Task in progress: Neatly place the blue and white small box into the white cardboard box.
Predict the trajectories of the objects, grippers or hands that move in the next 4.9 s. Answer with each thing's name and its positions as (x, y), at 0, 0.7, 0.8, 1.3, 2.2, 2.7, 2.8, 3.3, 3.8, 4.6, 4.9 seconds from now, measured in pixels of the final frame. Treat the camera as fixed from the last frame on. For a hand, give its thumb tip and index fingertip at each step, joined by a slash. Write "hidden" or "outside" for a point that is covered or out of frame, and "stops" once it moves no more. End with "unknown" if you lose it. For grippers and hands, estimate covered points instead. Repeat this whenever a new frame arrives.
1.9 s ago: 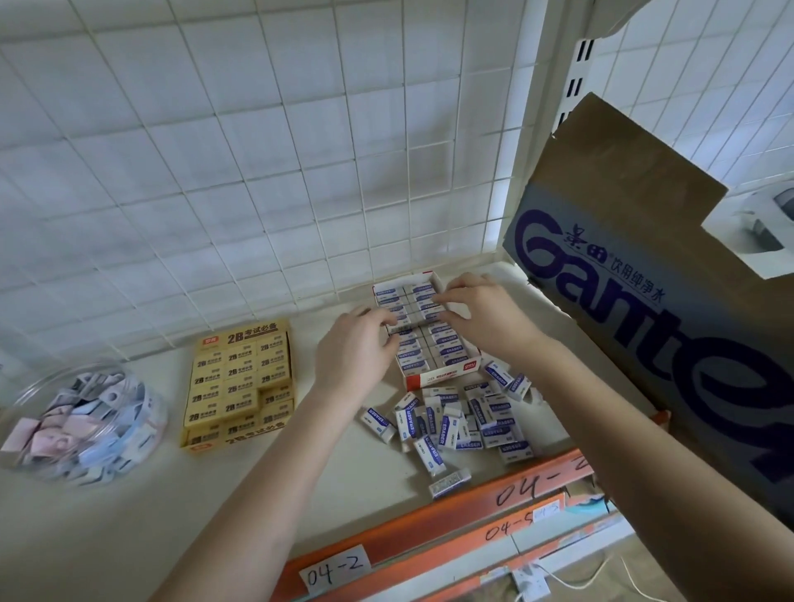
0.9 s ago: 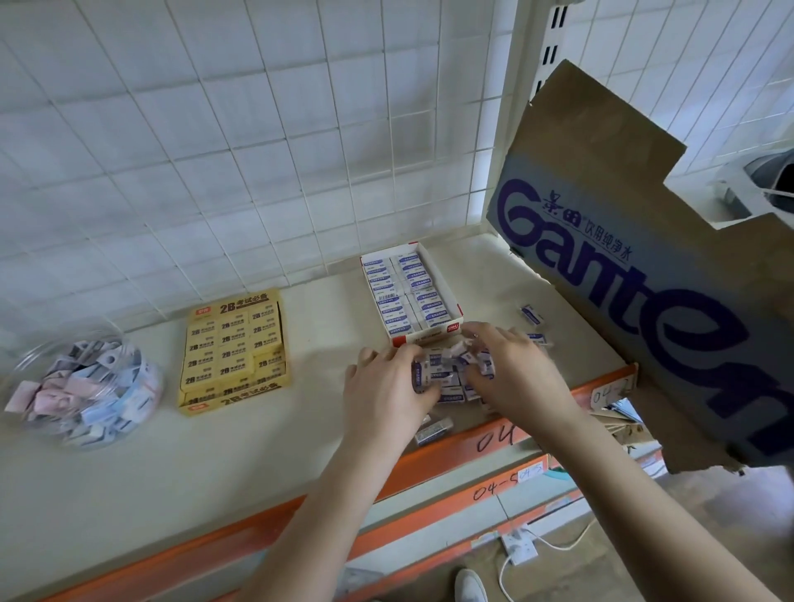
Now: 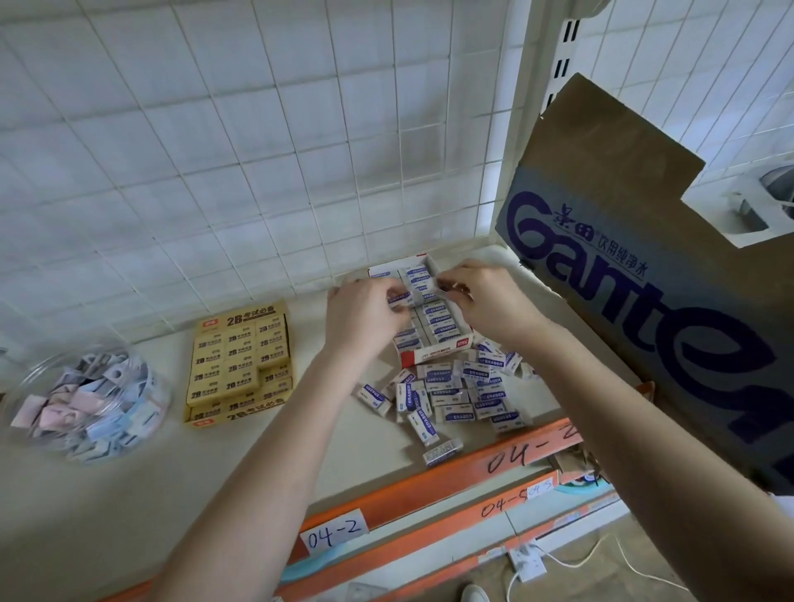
small blue and white box: (444, 289) (421, 295) (420, 296) (430, 294) stops
small blue and white box: hidden hidden hidden hidden (391, 346) (405, 318) (406, 319) (405, 320) (403, 318) stops
small blue and white box: hidden hidden hidden hidden (462, 329) (432, 311) (433, 313) (434, 311) (439, 307) stops
left hand: (406, 304)/(406, 285) (381, 311)/(390, 308) (386, 308)/(393, 305) (385, 377)/(404, 357) (402, 352)/(398, 332) (405, 321)/(400, 312) (401, 320)/(399, 308) (402, 315)/(404, 306) (418, 326)/(427, 310) (441, 360)/(445, 334) (446, 362)/(458, 320)
right hand: (448, 287)/(435, 276) (439, 298)/(424, 294) (436, 297)/(426, 296) (463, 339)/(450, 328) (459, 336)/(447, 324) (447, 302)/(429, 300) (441, 305)/(427, 299) (435, 309)/(425, 307) (491, 305)/(475, 300) (481, 369)/(468, 351) (453, 356)/(442, 336)

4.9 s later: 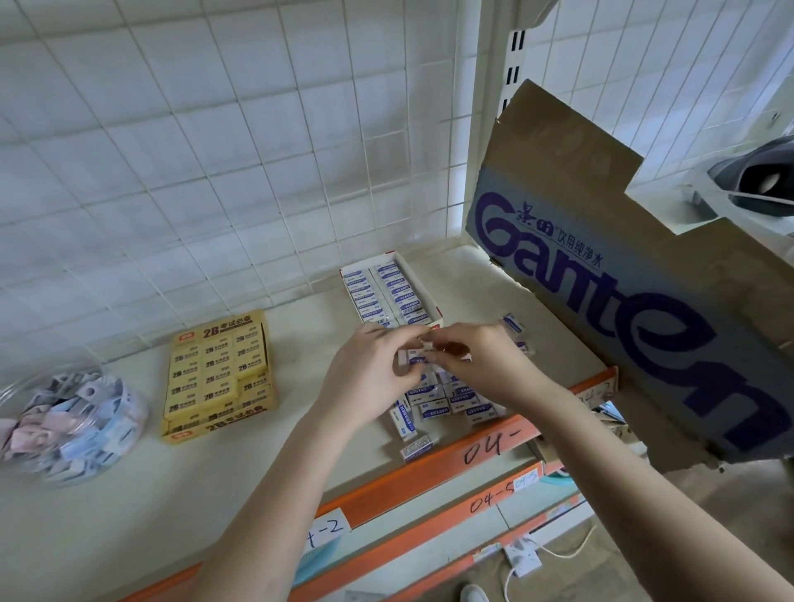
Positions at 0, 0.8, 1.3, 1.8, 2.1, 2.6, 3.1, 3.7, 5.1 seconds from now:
small blue and white box: (416, 356) (415, 328) (362, 322) (388, 325) (385, 322) (381, 320) (381, 321) (374, 322) (374, 322)
small blue and white box: hidden hidden (444, 365) (415, 311) stops
small blue and white box: (377, 382) (377, 382) (377, 382) (377, 382) (377, 382) (377, 382) (377, 382) (376, 383) (358, 352)
small blue and white box: hidden hidden hidden (416, 383) (416, 383) (416, 383) (416, 383) (417, 383) (412, 364)
left hand: (419, 359)/(428, 318) (417, 340)/(418, 323) (370, 328)/(368, 313) (376, 322)/(375, 320) (366, 323)/(372, 314) (377, 325)/(376, 314) (388, 321)/(378, 308) (380, 389)/(382, 361) (369, 355)/(367, 341)
right hand: (425, 353)/(414, 335) (425, 340)/(421, 338) (454, 360)/(438, 352) (411, 299)/(406, 296) (417, 303)/(407, 311) (412, 309)/(400, 306) (412, 307)/(402, 310) (415, 378)/(398, 370) (411, 369)/(405, 353)

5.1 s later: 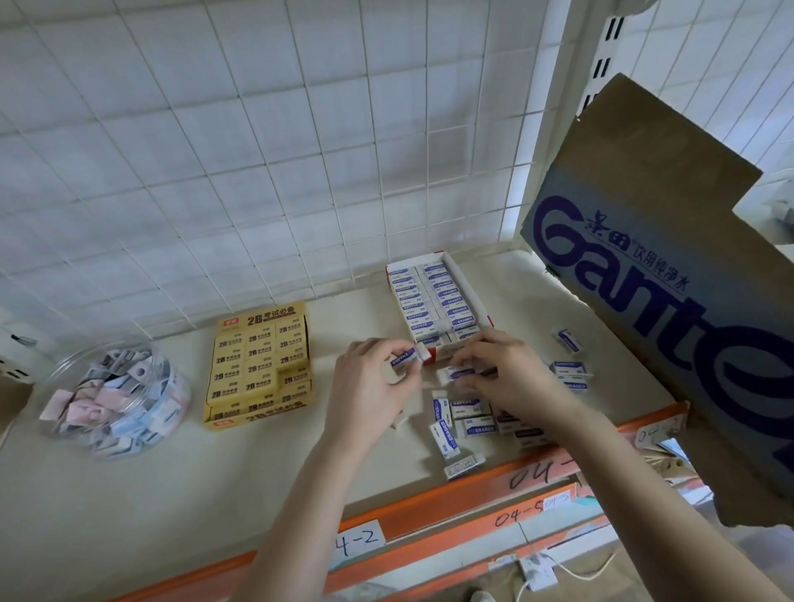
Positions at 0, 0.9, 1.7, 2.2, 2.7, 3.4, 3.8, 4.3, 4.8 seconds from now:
small blue and white box: (404, 357) (430, 333) (428, 337) (428, 337) (428, 337) hidden hidden hidden hidden
small blue and white box: (457, 374) (460, 327) (468, 329) (468, 329) (468, 329) hidden hidden hidden hidden
small blue and white box: (396, 409) (396, 409) (396, 409) (390, 408) (386, 393) (395, 388) (394, 387) (393, 384) (413, 287)
small blue and white box: hidden (495, 372) (495, 372) (481, 366) (441, 376) (439, 375) (438, 375) (451, 373) (474, 286)
left hand: (415, 361)/(414, 347) (435, 335)/(433, 330) (424, 317)/(426, 310) (396, 415)/(405, 392) (388, 394)/(391, 373) (397, 383)/(400, 367) (399, 389)/(400, 372) (397, 388)/(399, 370) (417, 288)/(416, 272)
right hand: (457, 380)/(451, 362) (459, 326)/(462, 314) (504, 348)/(488, 345) (480, 374)/(489, 370) (463, 356)/(447, 347) (447, 369)/(430, 361) (447, 369)/(427, 361) (465, 374)/(445, 357) (468, 292)/(467, 279)

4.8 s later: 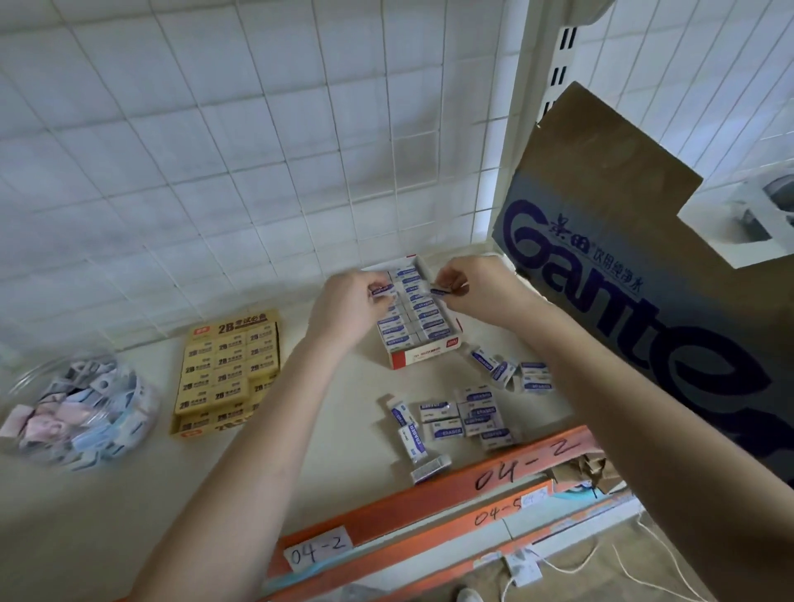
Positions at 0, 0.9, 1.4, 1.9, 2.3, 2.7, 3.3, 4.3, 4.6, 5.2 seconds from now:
small blue and white box: (382, 292) (377, 277) (379, 274) (373, 276) (373, 276) (373, 276) (373, 276) hidden hidden hidden
small blue and white box: (442, 290) (404, 268) (403, 267) (404, 268) (404, 268) (404, 268) (404, 268) hidden hidden hidden
small blue and white box: hidden hidden hidden hidden hidden hidden (466, 382) (454, 380) (438, 383) (438, 385)
small blue and white box: hidden hidden hidden hidden hidden hidden (526, 369) (496, 358) (494, 357) (487, 364)
left hand: (387, 293)/(386, 277) (354, 280)/(365, 277) (353, 285)/(363, 288) (376, 355)/(387, 335) (452, 476)/(455, 416) (417, 407)/(426, 388) (478, 419)/(475, 374) (457, 377)/(460, 350) (441, 375)/(443, 355) (434, 388)/(445, 368)
right hand: (436, 296)/(436, 283) (417, 259)/(407, 261) (419, 268)/(403, 258) (465, 347)/(446, 337) (484, 413)/(463, 376) (464, 419)/(448, 384) (519, 373)/(511, 336) (494, 362)/(489, 351) (484, 361)/(472, 345) (479, 368)/(461, 354)

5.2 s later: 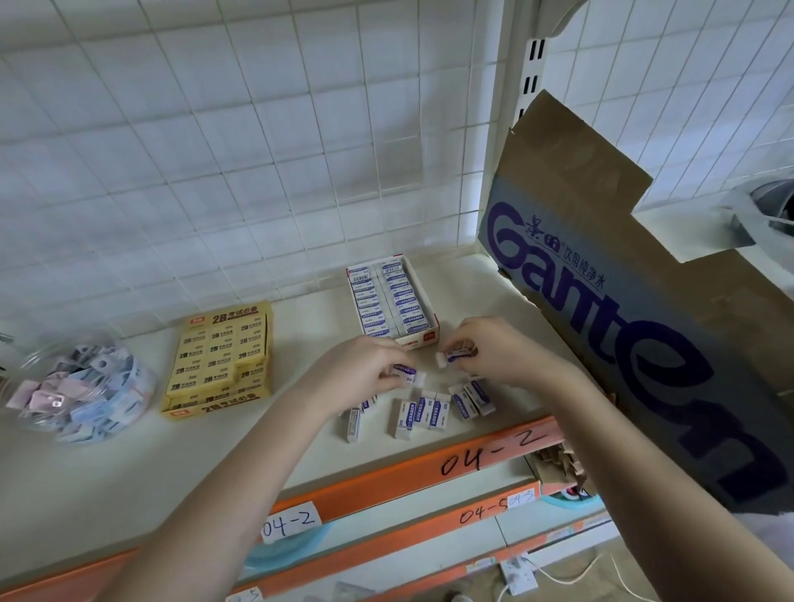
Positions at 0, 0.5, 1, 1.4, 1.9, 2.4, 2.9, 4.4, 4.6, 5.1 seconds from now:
white cardboard box with red trim: (391, 303) (391, 303) (391, 303) (391, 303) (368, 314) (329, 332) stops
small blue and white box: (407, 374) (361, 275) (365, 276) (362, 280) (297, 309) (297, 309) (297, 309) hidden hidden hidden
small blue and white box: (455, 355) (397, 267) (390, 269) (390, 271) (331, 296) (331, 296) (331, 296) hidden hidden hidden
small blue and white box: hidden hidden hidden hidden hidden hidden hidden hidden (386, 418) (329, 382)
small blue and white box: hidden (479, 370) (479, 370) (479, 370) (479, 370) (479, 370) (466, 372) (421, 386) (424, 383) (392, 352)
left hand: (407, 378)/(420, 360) (372, 281)/(370, 268) (359, 279)/(360, 275) (356, 287)/(358, 277) (341, 321)/(329, 293) (295, 359)/(287, 331) (381, 405)/(365, 387) (425, 426)/(400, 385) (416, 431)/(398, 392) (345, 393)/(328, 348)
right hand: (452, 360)/(437, 347) (405, 273)/(399, 261) (393, 268)/(386, 261) (391, 270)/(384, 267) (387, 290)/(378, 274) (384, 299)/(370, 284) (455, 350)/(450, 346) (423, 392)/(394, 376) (420, 390)/(405, 377) (390, 360)/(366, 352)

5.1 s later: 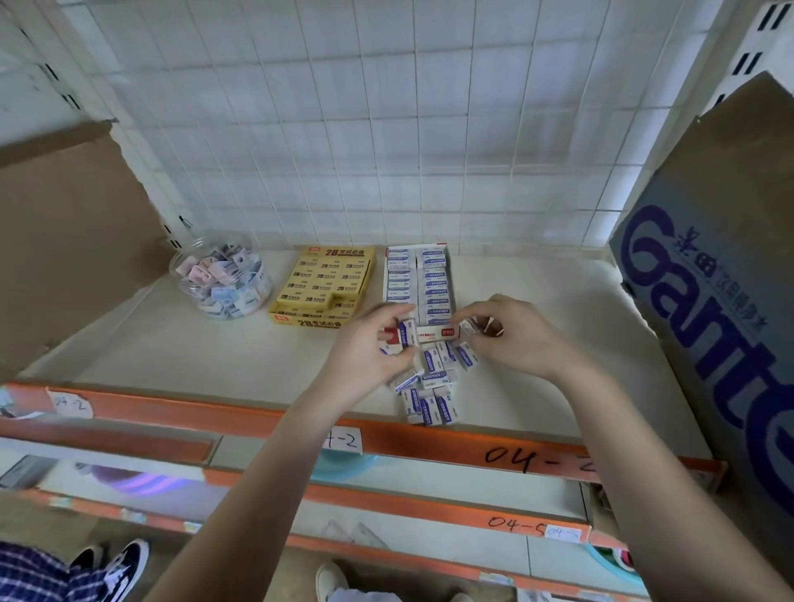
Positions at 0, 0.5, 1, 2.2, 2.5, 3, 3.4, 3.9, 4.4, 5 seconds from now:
small blue and white box: (406, 334) (399, 289) (402, 284) (401, 268) (398, 272) (398, 272) (398, 272) (398, 272) (398, 272) hidden
small blue and white box: (474, 326) (430, 277) (437, 277) (430, 267) (432, 270) (432, 270) (432, 270) (432, 270) hidden hidden
small blue and white box: (383, 362) (383, 362) (383, 362) (383, 362) (383, 362) (379, 374) (359, 375) (354, 361) (364, 283) (398, 275)
small blue and white box: hidden (407, 381) (407, 381) (407, 381) (407, 381) (409, 379) (400, 375) (400, 364) (426, 283) (437, 279)
left hand: (417, 349)/(414, 302) (408, 303)/(411, 270) (404, 290)/(400, 273) (397, 267)/(399, 264) (385, 317)/(395, 303) (375, 386)/(384, 364) (361, 381)/(372, 364) (360, 369)/(367, 350) (377, 295)/(382, 276) (396, 274)/(402, 267)
right hand: (469, 333)/(448, 319) (424, 279)/(422, 268) (441, 275)/(417, 277) (434, 266)/(426, 260) (444, 301)/(429, 298) (423, 376)/(409, 375) (406, 363)/(401, 357) (387, 366)/(397, 346) (433, 291)/(421, 275) (438, 277)/(429, 277)

